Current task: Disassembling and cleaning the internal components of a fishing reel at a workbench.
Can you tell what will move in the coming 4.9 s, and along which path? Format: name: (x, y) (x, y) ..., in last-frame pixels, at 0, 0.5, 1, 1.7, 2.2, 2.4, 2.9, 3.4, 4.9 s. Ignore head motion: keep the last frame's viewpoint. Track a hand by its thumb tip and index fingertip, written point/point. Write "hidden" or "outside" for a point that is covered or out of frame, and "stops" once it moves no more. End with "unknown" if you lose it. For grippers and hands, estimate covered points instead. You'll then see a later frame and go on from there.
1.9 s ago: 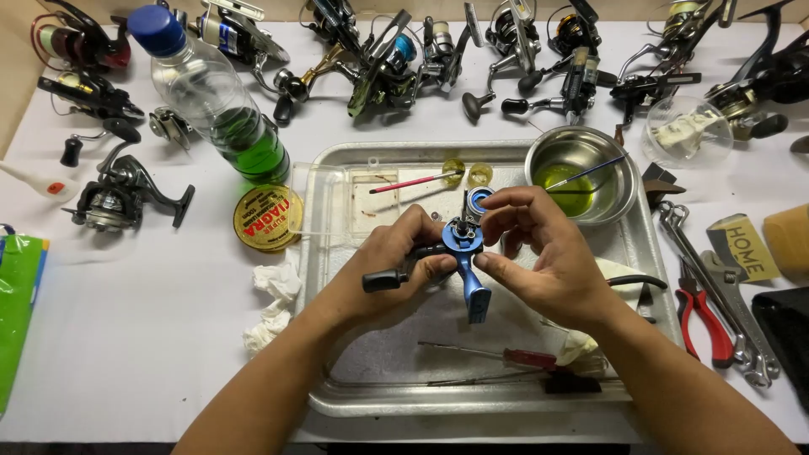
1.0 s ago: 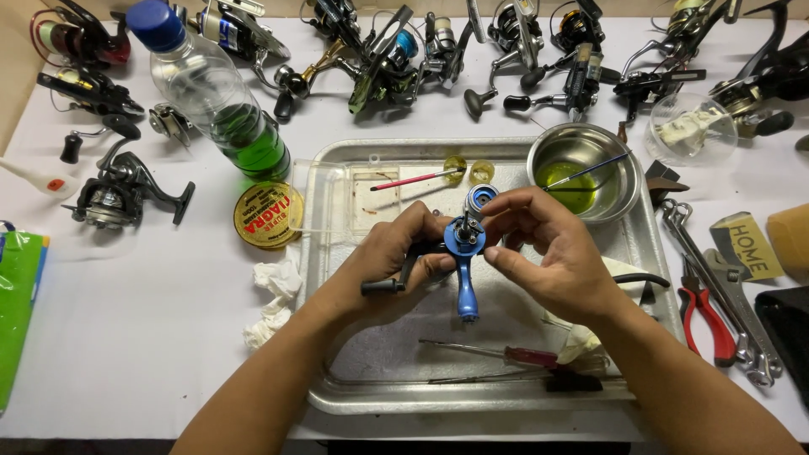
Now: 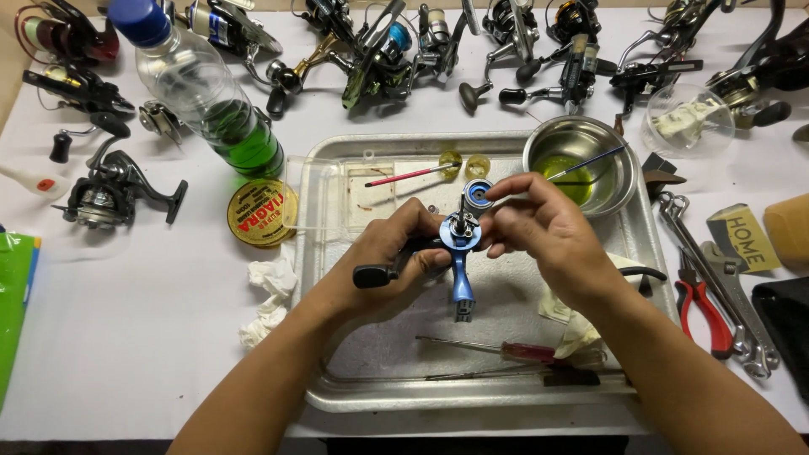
right hand: (503, 211)/(490, 192) (480, 251)/(486, 196) (482, 240)/(486, 197) (479, 243)/(480, 204) (480, 244)/(491, 196) (479, 242)/(488, 199) (480, 241)/(487, 199) (483, 242)/(488, 198) (478, 252)/(484, 205)

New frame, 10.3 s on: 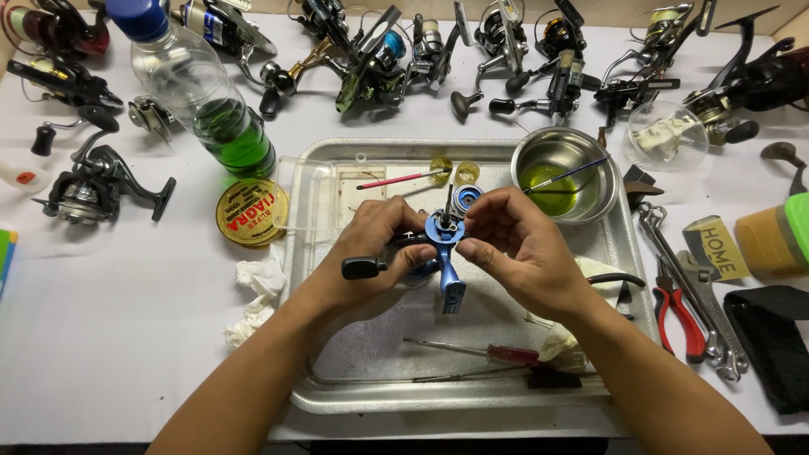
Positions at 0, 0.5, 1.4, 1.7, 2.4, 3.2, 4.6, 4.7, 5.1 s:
right hand: (465, 245)/(470, 214) (463, 254)/(472, 219) (466, 246)/(469, 215) (464, 251)/(471, 211) (466, 252)/(477, 203) (465, 231)/(456, 254) (468, 235)/(472, 209) (465, 240)/(469, 213) (465, 243)/(465, 215)

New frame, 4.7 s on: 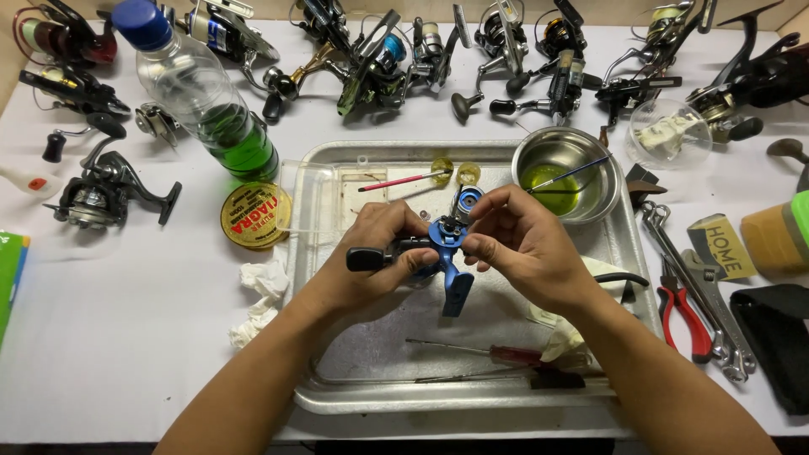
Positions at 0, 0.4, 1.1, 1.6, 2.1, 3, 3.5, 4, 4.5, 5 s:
blue fishing reel body: (449, 252) (447, 248) (445, 245) (424, 222) (353, 171) (411, 221) (449, 247) (497, 238) (485, 250) (489, 245)
black crank handle: (386, 254) (382, 253) (380, 254) (354, 231) (284, 211) (352, 251) (386, 288) (322, 318) (344, 332) (344, 332)
left hand: (437, 258)/(421, 238) (435, 254)/(419, 237) (435, 253)/(419, 236) (414, 224)/(402, 217) (349, 185)/(347, 184) (399, 229)/(378, 212) (421, 257)/(407, 250) (345, 290)/(322, 299) (320, 306)/(338, 299) (419, 240)/(426, 238)
right hand: (464, 240)/(469, 213) (465, 243)/(465, 215) (465, 238)/(468, 209) (469, 228)/(474, 209) (359, 297)/(358, 303) (450, 299)/(447, 227) (466, 307)/(457, 309) (565, 262)/(551, 275) (560, 253)/(553, 272) (576, 237)/(573, 259)

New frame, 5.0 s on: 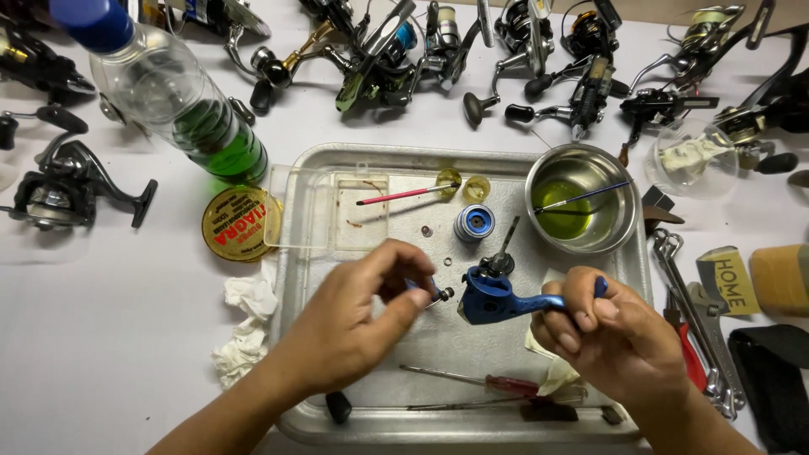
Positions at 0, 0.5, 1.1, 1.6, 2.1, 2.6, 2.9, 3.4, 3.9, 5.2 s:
blue fishing reel body: (501, 298) (479, 268) (466, 270) (335, 187) (308, 178) (297, 179) (300, 185) (327, 203) (393, 248) (390, 265)
blue rotor with bail wire: (423, 291) (423, 291) (423, 291) (423, 291) (420, 255) (401, 238) (397, 228) (403, 213) stops
left hand: (426, 296)/(432, 285) (467, 293)/(458, 265) (462, 302)/(463, 252) (323, 210)/(326, 195) (296, 191)/(303, 163) (283, 190)/(294, 167) (288, 194)/(297, 172) (309, 205)/(325, 189) (379, 245)/(385, 230) (373, 217)/(381, 232)
right hand: (599, 307)/(592, 328) (536, 276)/(511, 256) (520, 306)/(504, 269) (439, 330)/(433, 309) (432, 289)/(429, 291) (409, 259)/(401, 257) (404, 248)/(398, 248) (430, 251)/(424, 242) (578, 372)/(575, 354) (572, 410)/(562, 386)

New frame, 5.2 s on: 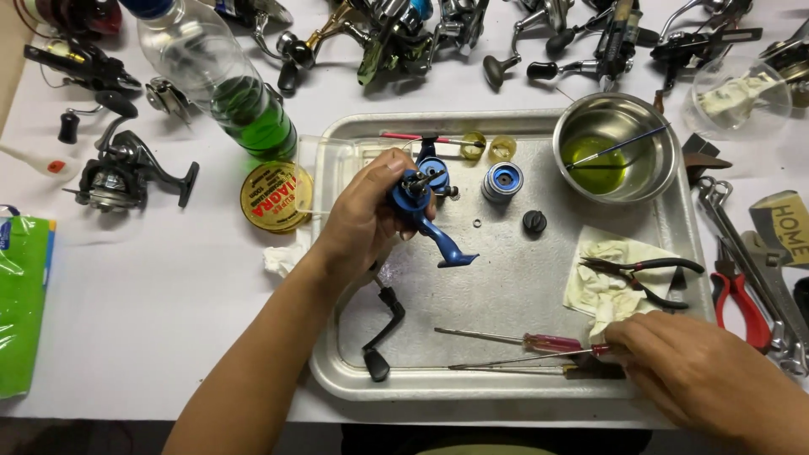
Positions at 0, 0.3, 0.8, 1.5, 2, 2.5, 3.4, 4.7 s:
blue fishing reel body: (421, 212) (424, 220) (424, 221) (425, 223) (428, 230) (465, 232) (456, 211) (373, 196)
long thin red-handled screwdriver: (556, 355) (576, 373) (653, 320) (667, 267) (679, 270) (670, 163) (544, 130) (476, 188)
left hand: (402, 164)/(410, 180) (410, 171)/(412, 189) (414, 172)/(414, 192) (421, 175)/(419, 194) (432, 184)/(430, 200) (446, 213)/(444, 209) (455, 228)/(434, 211) (341, 144)/(351, 156)
right hand: (620, 364)/(607, 340) (642, 374)/(622, 355) (741, 315)/(714, 316) (760, 286)/(744, 281) (745, 275)/(719, 270) (598, 267)/(633, 247) (472, 223)/(532, 201) (470, 224)/(494, 198)

